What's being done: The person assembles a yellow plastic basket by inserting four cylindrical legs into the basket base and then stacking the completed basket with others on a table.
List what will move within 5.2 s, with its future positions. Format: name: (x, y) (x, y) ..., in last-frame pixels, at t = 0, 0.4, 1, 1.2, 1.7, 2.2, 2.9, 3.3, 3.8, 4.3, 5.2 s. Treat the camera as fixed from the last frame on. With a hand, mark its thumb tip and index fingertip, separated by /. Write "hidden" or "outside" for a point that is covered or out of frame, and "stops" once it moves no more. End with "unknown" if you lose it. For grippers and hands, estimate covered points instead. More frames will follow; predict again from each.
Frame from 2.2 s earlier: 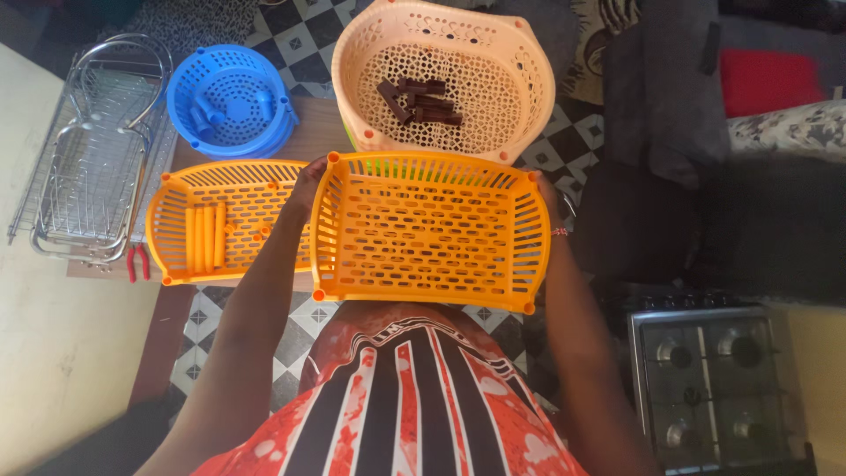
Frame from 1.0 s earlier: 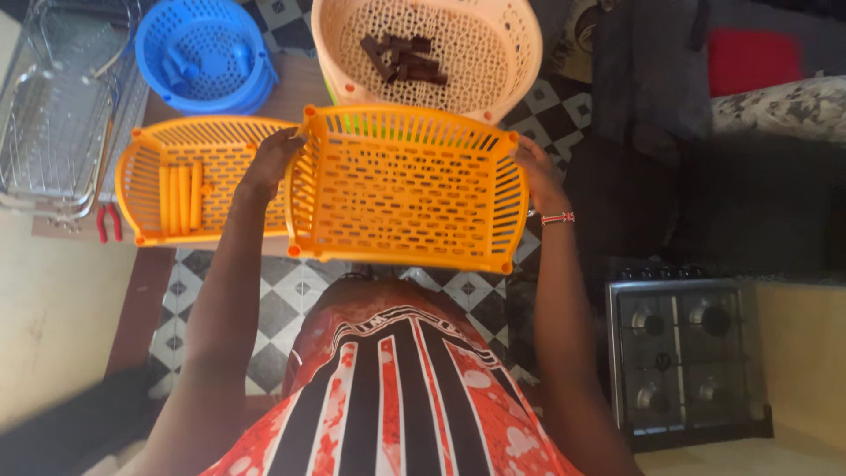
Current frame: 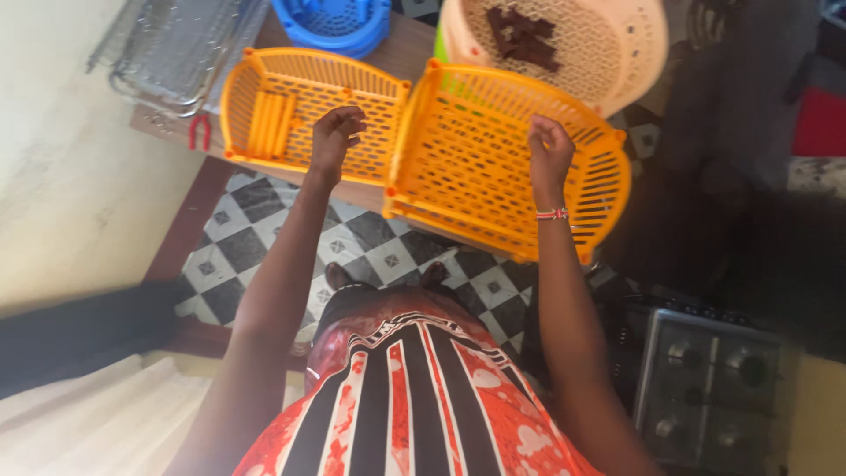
yellow cylindrical leg: (284, 127) (284, 127) (284, 127) (284, 127) (295, 116) (274, 94) (365, 79) (449, 182) (398, 186) (381, 178) (389, 186)
yellow cylindrical leg: (274, 126) (274, 126) (274, 126) (274, 126) (286, 117) (265, 92) (336, 66) (376, 131) (409, 119) (410, 115) (403, 104)
yellow cylindrical leg: (264, 124) (264, 124) (264, 124) (264, 124) (276, 115) (253, 87) (321, 57) (364, 123) (398, 111) (397, 109) (386, 97)
yellow cylindrical leg: (256, 123) (256, 123) (256, 123) (256, 123) (267, 113) (244, 82) (312, 44) (359, 111) (395, 101) (394, 98) (380, 87)
left hand: (355, 121)/(359, 112) (239, 144)/(246, 138) (241, 140)/(236, 136) (260, 134)/(251, 130) (277, 135)/(260, 117) (264, 105)/(267, 106) (341, 99)/(343, 88) (379, 163)/(376, 150) (402, 153)/(396, 133) (400, 151)/(402, 131) (390, 130)/(401, 118)
right hand: (532, 132)/(534, 121) (352, 111)/(351, 101) (290, 140)/(290, 138) (281, 145)/(281, 144) (278, 134)/(286, 131) (265, 127)/(275, 119) (351, 111)/(365, 108) (479, 197)/(487, 201) (459, 172)/(443, 177) (399, 150)/(400, 167) (432, 133)/(423, 120)

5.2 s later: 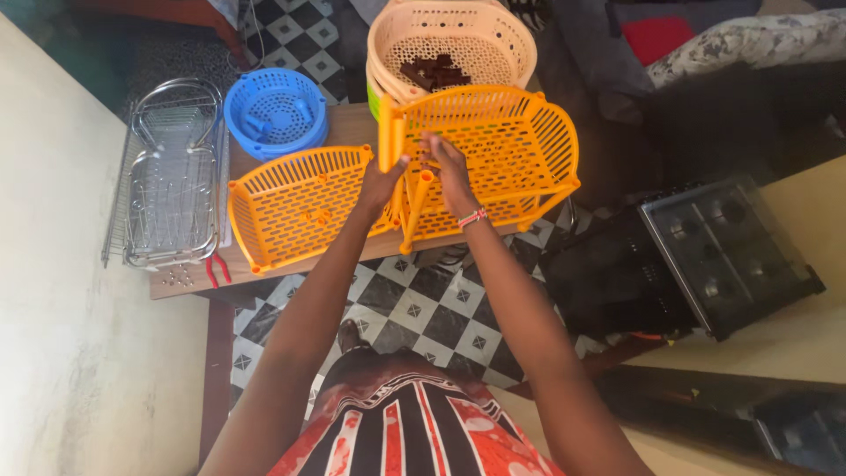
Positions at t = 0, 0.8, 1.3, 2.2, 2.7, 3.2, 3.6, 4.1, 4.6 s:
yellow cylindrical leg: (398, 143) (595, 183) (604, 180) (587, 171) (600, 167) stops
yellow cylindrical leg: (391, 138) (384, 125) (386, 127) (386, 128) (423, 84) (419, 77) (413, 80) (400, 85) (396, 90)
yellow cylindrical leg: (385, 132) (398, 121) (396, 122) (396, 124) (404, 91) (377, 114) stops
left hand: (407, 157)/(405, 150) (408, 150)/(385, 141) (407, 147)/(389, 139) (404, 151)/(382, 139) (416, 118)/(415, 115) (409, 138)/(383, 131) stops
right hand: (438, 143)/(423, 141) (652, 162)/(624, 173) (637, 146)/(626, 163) (637, 122)/(649, 120) (415, 114)/(406, 103) (422, 54)/(419, 60) (424, 39)/(424, 61) (384, 69)/(395, 82) (380, 79)/(390, 88)

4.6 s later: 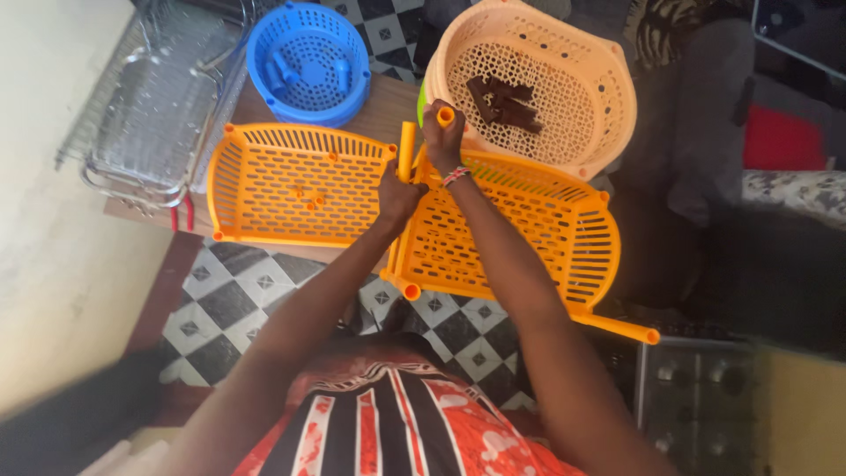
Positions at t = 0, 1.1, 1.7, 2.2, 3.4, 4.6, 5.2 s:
yellow cylindrical leg: (406, 152) (524, 180) (641, 212) (637, 198) (636, 180) (631, 189) (631, 189)
left hand: (427, 187)/(409, 164) (508, 200)/(515, 178) (458, 261)/(508, 215) (460, 262)/(511, 214) (461, 257)/(508, 215) (294, 168)/(294, 151) (223, 215)/(219, 201)
right hand: (426, 110)/(432, 125) (547, 164)/(544, 156) (686, 201)/(668, 210) (677, 177)/(665, 186) (653, 156)/(657, 160) (368, 196)/(364, 163) (322, 224)/(320, 230)

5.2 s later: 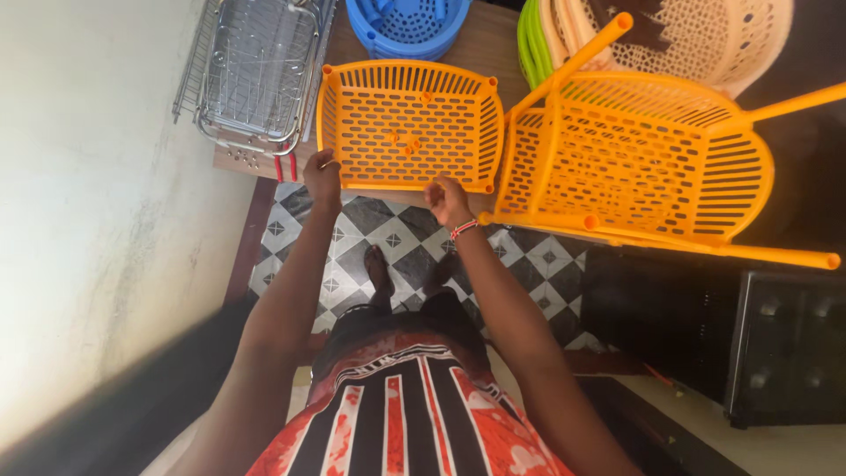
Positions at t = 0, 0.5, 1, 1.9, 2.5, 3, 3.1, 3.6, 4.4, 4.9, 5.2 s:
yellow tiered basket rack: (634, 165) (634, 165) (634, 165) (634, 165) (634, 165) (634, 165) (634, 165) (634, 165) (634, 165) (634, 165) (577, 212)
yellow slotted basket tray: (410, 127) (411, 131) (410, 140) (373, 34) (538, 20) (727, 115) (741, 127) (731, 123) (726, 131) (724, 135) (689, 114)
yellow cylindrical leg: (559, 221) (559, 221) (559, 221) (559, 221) (559, 221) (559, 221) (559, 221) (559, 221) (563, 218) (565, 216) (525, 197)
yellow cylindrical leg: (773, 255) (773, 255) (773, 255) (773, 255) (773, 255) (773, 255) (773, 255) (773, 255) (782, 258) (786, 260) (748, 257)
left hand: (338, 162)/(331, 148) (339, 186)/(331, 173) (326, 193)/(319, 176) (286, 168)/(259, 102) (407, 178)/(394, 92) (591, 212)/(609, 132) (611, 216)/(630, 135) (626, 200)/(630, 128) (626, 172)/(617, 129) (604, 203)/(580, 156) (551, 173)/(553, 145)
right hand: (436, 167)/(432, 173) (439, 182)/(437, 181) (436, 194)/(429, 194) (476, 133)/(497, 116) (760, 129)/(785, 101) outside outside (844, 268)/outside (841, 261)/outside outside (845, 257)/(803, 224)

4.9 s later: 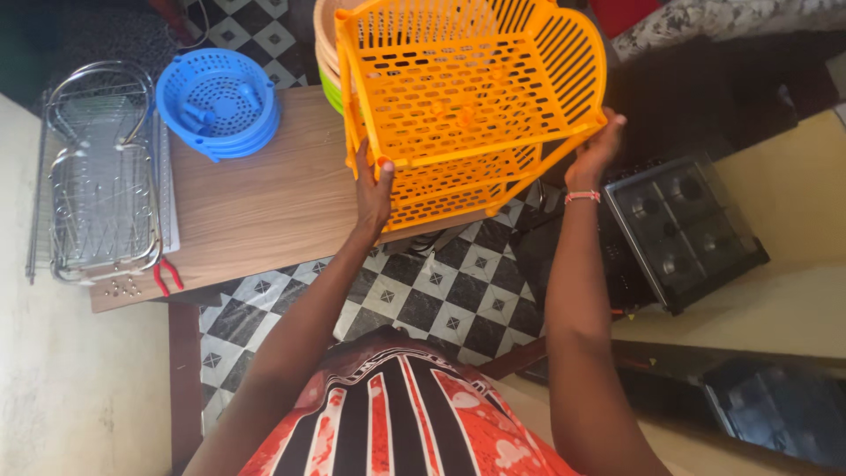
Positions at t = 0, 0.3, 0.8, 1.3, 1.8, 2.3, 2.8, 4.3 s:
yellow tiered basket rack: (449, 185) (418, 193) (370, 186) (369, 185) (375, 191) stops
yellow slotted basket tray: (469, 90) (435, 85) (365, 85) (364, 84) (363, 74) (375, 96) (375, 104) (364, 107)
yellow cylindrical leg: (383, 192) (342, 191) (273, 186) (273, 188) (269, 179) stops
yellow cylindrical leg: (562, 151) (533, 160) (473, 170) stops
left hand: (389, 164)/(364, 143) (335, 159)/(340, 144) (241, 151)/(268, 148) (241, 150)/(263, 142) (208, 134)/(227, 113) (229, 30)/(246, 26) (231, 26)/(250, 24) outside/(247, 11)
right hand: (622, 122)/(605, 110) (580, 126)/(550, 120) (509, 124)/(487, 122) (507, 121)/(487, 122) (531, 79)/(502, 73) (458, 26)/(437, 30) (454, 28)/(436, 32) (462, 4)/(449, 7)

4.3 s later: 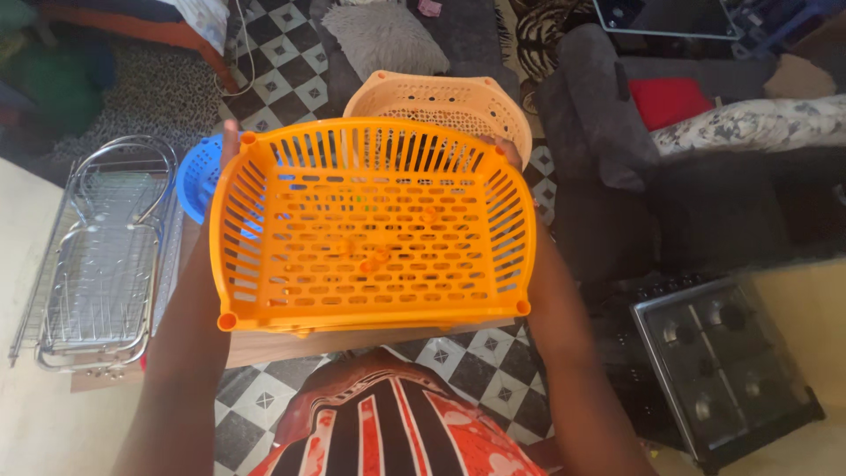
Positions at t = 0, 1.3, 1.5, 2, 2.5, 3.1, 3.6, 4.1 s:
small yellow end cap: (430, 217) (430, 217) (424, 215) (413, 212) (323, 185) (252, 135) (244, 139) (244, 139)
small yellow end cap: (369, 266) (369, 266) (366, 267) (359, 269) hidden hidden (301, 239) (235, 276)
left hand: (235, 125)/(264, 139) (324, 182)/(318, 166) (400, 260)/(400, 216) (364, 280)/(380, 257) (333, 262)/(346, 246) (321, 246)/(324, 230) (322, 229)/(303, 218) (261, 265)/(232, 266)
right hand: (494, 135)/(480, 133) (483, 154)/(480, 144) (414, 224)/(408, 194) (419, 221)/(414, 215) (327, 192)/(321, 179) (260, 134)/(244, 131) (259, 119)/(226, 91) (259, 251)/(243, 235)

